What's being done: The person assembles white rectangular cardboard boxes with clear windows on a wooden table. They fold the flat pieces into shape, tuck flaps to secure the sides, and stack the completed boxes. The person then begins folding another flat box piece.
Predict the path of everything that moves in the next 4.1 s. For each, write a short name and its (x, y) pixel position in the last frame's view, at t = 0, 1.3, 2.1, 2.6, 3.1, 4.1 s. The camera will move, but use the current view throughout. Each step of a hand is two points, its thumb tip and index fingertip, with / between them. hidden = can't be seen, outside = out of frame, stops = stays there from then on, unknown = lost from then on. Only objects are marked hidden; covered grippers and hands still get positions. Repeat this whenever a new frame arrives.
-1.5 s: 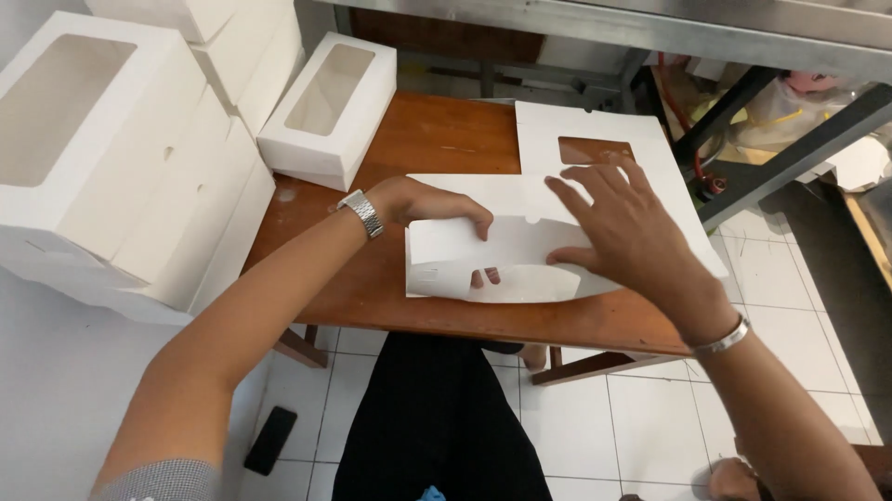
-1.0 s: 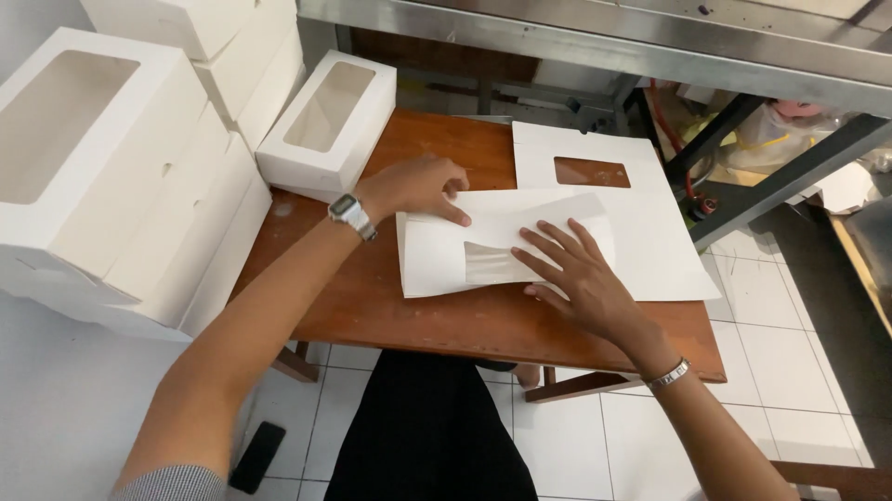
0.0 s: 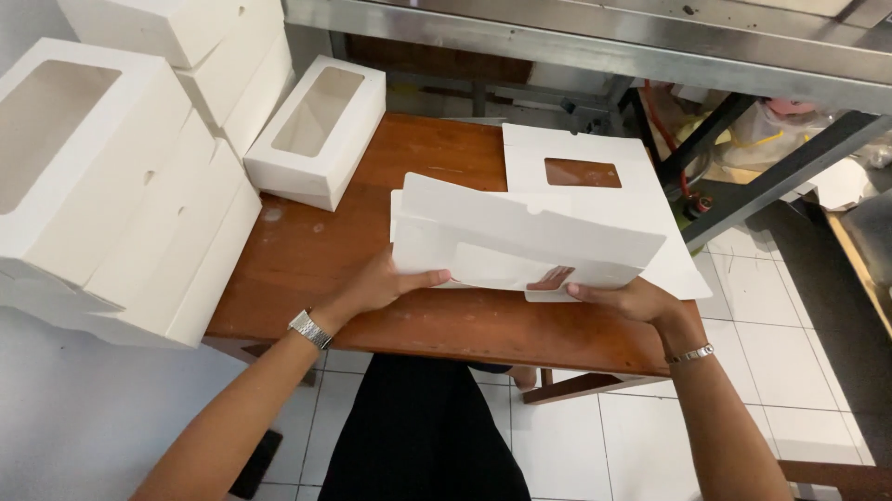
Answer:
flat white cardboard box blank with window: (523, 239) (483, 293) (475, 307) (459, 285) (461, 291) (481, 256)
left hand: (454, 278)/(444, 247) (419, 343)/(441, 324) (491, 431)/(496, 404) (489, 372)/(505, 337) (474, 362)/(480, 344) (473, 315)/(486, 259)
right hand: (542, 292)/(536, 262) (502, 345)/(488, 333) (496, 357)/(475, 330) (477, 301)/(475, 327) (476, 316)/(466, 315) (524, 247)/(506, 245)

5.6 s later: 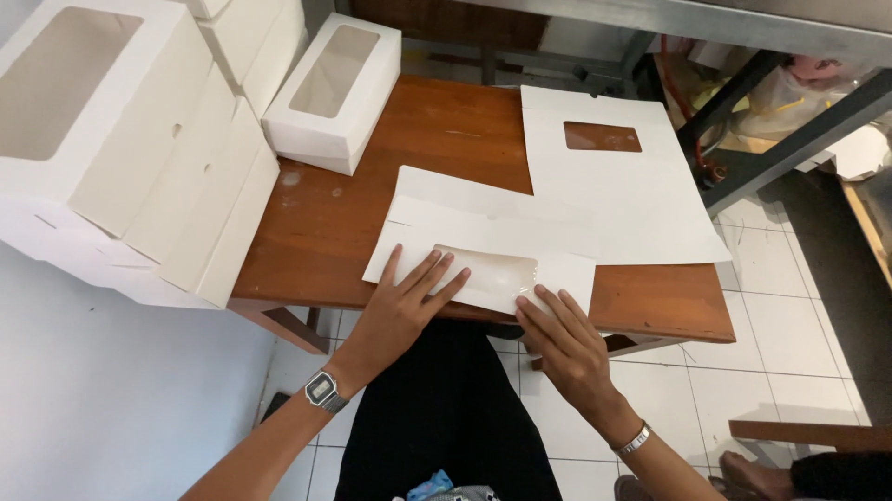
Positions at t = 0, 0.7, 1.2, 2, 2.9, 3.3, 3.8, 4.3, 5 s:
flat white cardboard box blank with window: (481, 244) (485, 243) (485, 226) (487, 230) (493, 233) (497, 236) (481, 229) (484, 217) (506, 239)
left hand: (439, 301)/(471, 277) (471, 331)/(488, 283) (466, 331)/(491, 266) (479, 340)/(491, 279) (402, 264)/(322, 186) (405, 285)/(403, 313) (443, 339)/(446, 331) (467, 339)/(463, 329) (459, 321)/(447, 274)
right hand: (531, 323)/(511, 311) (509, 333)/(516, 296) (458, 324)/(486, 265) (471, 341)/(489, 274) (570, 257)/(636, 209) (607, 271)/(636, 257) (553, 328)/(557, 320) (539, 311)/(525, 307) (610, 348)/(596, 299)

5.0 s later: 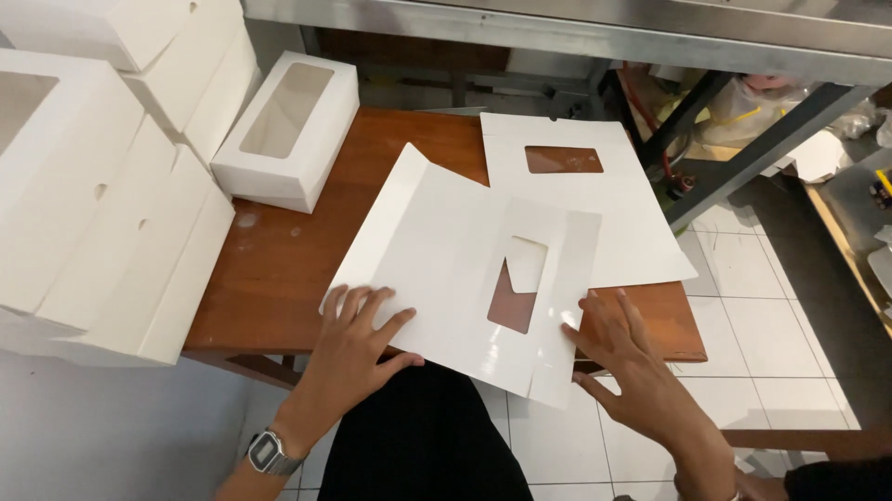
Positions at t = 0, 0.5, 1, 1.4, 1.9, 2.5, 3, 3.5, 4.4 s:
flat white cardboard box blank with window: (467, 271) (435, 243) (441, 248) (440, 250) (448, 249) (441, 257) (445, 246) (446, 249) (470, 241)
left hand: (424, 360)/(408, 311) (468, 350)/(419, 292) (527, 316)/(534, 292) (537, 343)/(546, 323) (549, 378)/(560, 299) (485, 317)/(487, 308) (490, 339)/(486, 329) (470, 359)/(476, 338) (451, 340)/(455, 332)
right hand: (579, 377)/(562, 327) (534, 338)/(535, 302) (554, 320)/(557, 296) (546, 316)/(556, 304) (551, 343)/(563, 274) (512, 341)/(520, 329) (514, 339)/(515, 333) (509, 339)/(508, 327) (484, 329)/(469, 322)

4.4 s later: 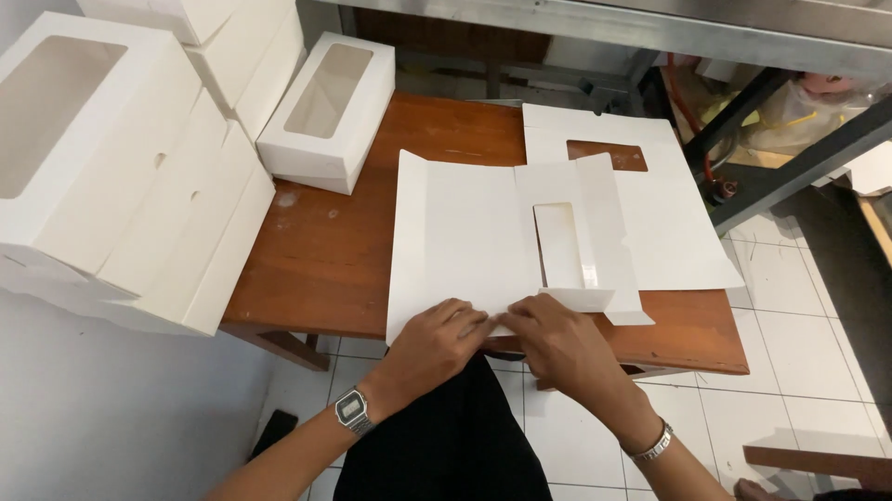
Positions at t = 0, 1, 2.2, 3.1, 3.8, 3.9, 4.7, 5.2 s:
flat white cardboard box blank with window: (509, 239) (506, 237) (508, 240) (505, 231) (530, 237) (531, 235) (537, 236) (527, 242)
left hand: (483, 338)/(487, 330) (516, 350)/(504, 314) (445, 326)/(439, 321) (451, 302)/(442, 273) (433, 352)/(432, 328) (440, 340)/(431, 328) (438, 310)/(431, 272) (424, 258)/(421, 219)
right hand: (517, 329)/(502, 321) (513, 295)/(523, 264) (477, 335)/(472, 316) (474, 307)/(471, 262) (530, 338)/(527, 335) (486, 364)/(512, 341) (447, 306)/(456, 287) (502, 358)/(493, 356)

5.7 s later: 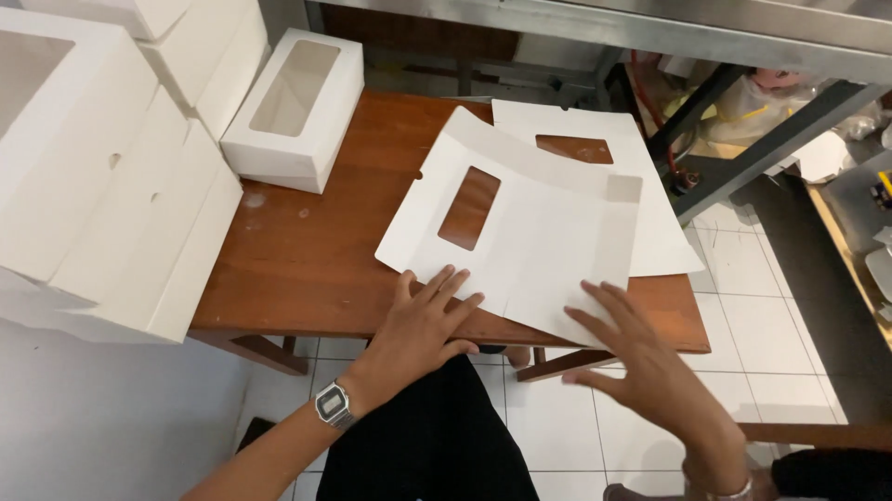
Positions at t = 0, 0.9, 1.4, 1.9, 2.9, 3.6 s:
flat white cardboard box blank with window: (523, 230) (472, 221) (468, 221) stops
left hand: (479, 347)/(479, 295) (526, 322)/(531, 316) (533, 325)/(538, 321) (537, 330)/(536, 328) (559, 285)/(559, 255) (529, 326)/(524, 285)
right hand: (565, 379)/(562, 310) (554, 322)/(550, 316) (549, 326)/(544, 322) (556, 316)/(550, 319) (569, 295)/(568, 264) (569, 293)/(572, 267)

